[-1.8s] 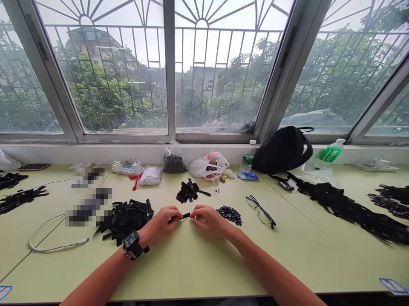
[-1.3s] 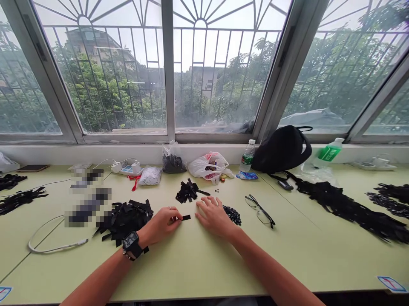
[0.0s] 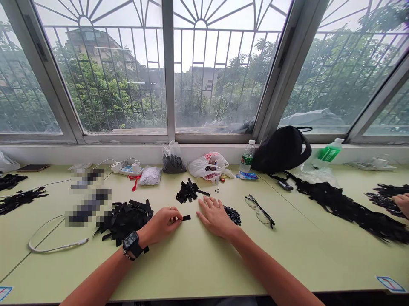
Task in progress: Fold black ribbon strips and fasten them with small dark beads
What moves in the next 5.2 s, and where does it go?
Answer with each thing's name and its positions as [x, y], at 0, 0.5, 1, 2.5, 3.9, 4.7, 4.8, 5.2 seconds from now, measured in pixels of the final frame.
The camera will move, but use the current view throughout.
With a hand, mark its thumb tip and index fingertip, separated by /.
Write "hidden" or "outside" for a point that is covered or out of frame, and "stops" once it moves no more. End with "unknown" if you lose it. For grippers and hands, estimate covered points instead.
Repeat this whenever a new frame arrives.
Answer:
right hand: [198, 213]/[198, 202] [198, 214]/[198, 202] [196, 217]/[193, 204] [200, 212]/[193, 216] [194, 219]/[191, 223] [189, 221]/[188, 219] stops

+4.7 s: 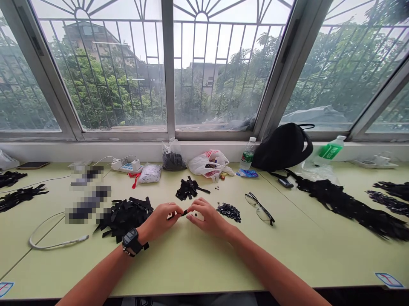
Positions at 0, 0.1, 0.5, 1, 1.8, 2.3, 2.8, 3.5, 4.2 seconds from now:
right hand: [189, 218]/[187, 216] [188, 219]/[187, 218] [187, 220]/[186, 217] [188, 220]/[189, 222] [190, 216]/[190, 219] [193, 212]/[195, 216] [196, 213]/[197, 217] [198, 213]/[200, 216] [199, 212]/[200, 214]

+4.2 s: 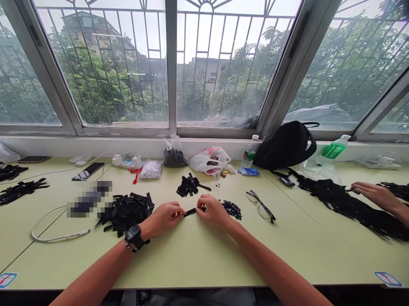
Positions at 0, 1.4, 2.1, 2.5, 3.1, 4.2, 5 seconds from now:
left hand: [182, 216]/[188, 220] [181, 217]/[187, 220] [180, 216]/[192, 214] [179, 216]/[194, 213] [180, 218]/[192, 215] [184, 219]/[193, 209] [184, 219]/[192, 213]
right hand: [200, 209]/[200, 211] [199, 208]/[193, 211] [200, 210]/[193, 213] [200, 207]/[194, 208] [196, 212]/[190, 214] [202, 213]/[197, 203] [214, 195]/[210, 195]

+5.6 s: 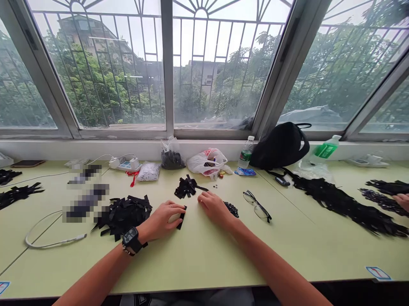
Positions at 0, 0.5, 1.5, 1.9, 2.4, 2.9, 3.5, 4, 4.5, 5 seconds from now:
right hand: [202, 202]/[200, 206] [216, 203]/[214, 205] [217, 205]/[218, 206] [198, 214]/[200, 215] [206, 210]/[208, 209] [203, 205]/[205, 206] [189, 217]/[188, 220] [189, 216]/[188, 219] [188, 213]/[188, 217] [187, 215]/[182, 217]

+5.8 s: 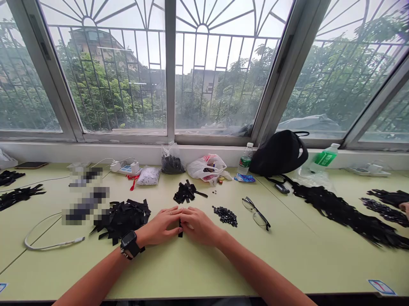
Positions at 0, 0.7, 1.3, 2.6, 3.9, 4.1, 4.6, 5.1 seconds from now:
left hand: [182, 231]/[193, 218] [180, 232]/[189, 216] [180, 231]/[187, 215] [183, 225]/[185, 222] [184, 223]/[179, 229] [185, 222]/[181, 229] [186, 224]/[182, 230] [185, 224]/[178, 230]
right hand: [187, 225]/[177, 226] [185, 227]/[182, 229] [203, 204]/[203, 208] [186, 222]/[185, 225] [184, 219]/[184, 222] stops

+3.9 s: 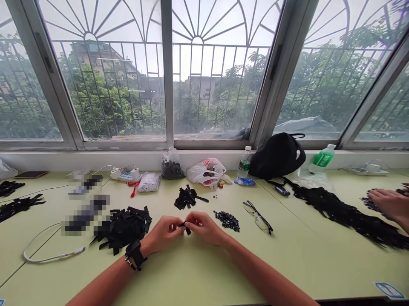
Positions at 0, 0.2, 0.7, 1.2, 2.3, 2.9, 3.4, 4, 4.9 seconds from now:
left hand: [185, 229]/[180, 236] [187, 228]/[183, 236] [188, 230]/[184, 237] [187, 230]/[180, 237] [188, 231]/[187, 233] [186, 230]/[183, 236] [180, 224]/[180, 229] [178, 224]/[179, 227] [163, 218]/[164, 208]
right hand: [185, 225]/[186, 228] [186, 225]/[186, 227] [187, 225]/[186, 226] [188, 226]/[188, 226] [187, 224]/[184, 223] [184, 228]/[183, 229] [191, 219]/[192, 222] [196, 212]/[194, 198] [194, 217]/[192, 216]

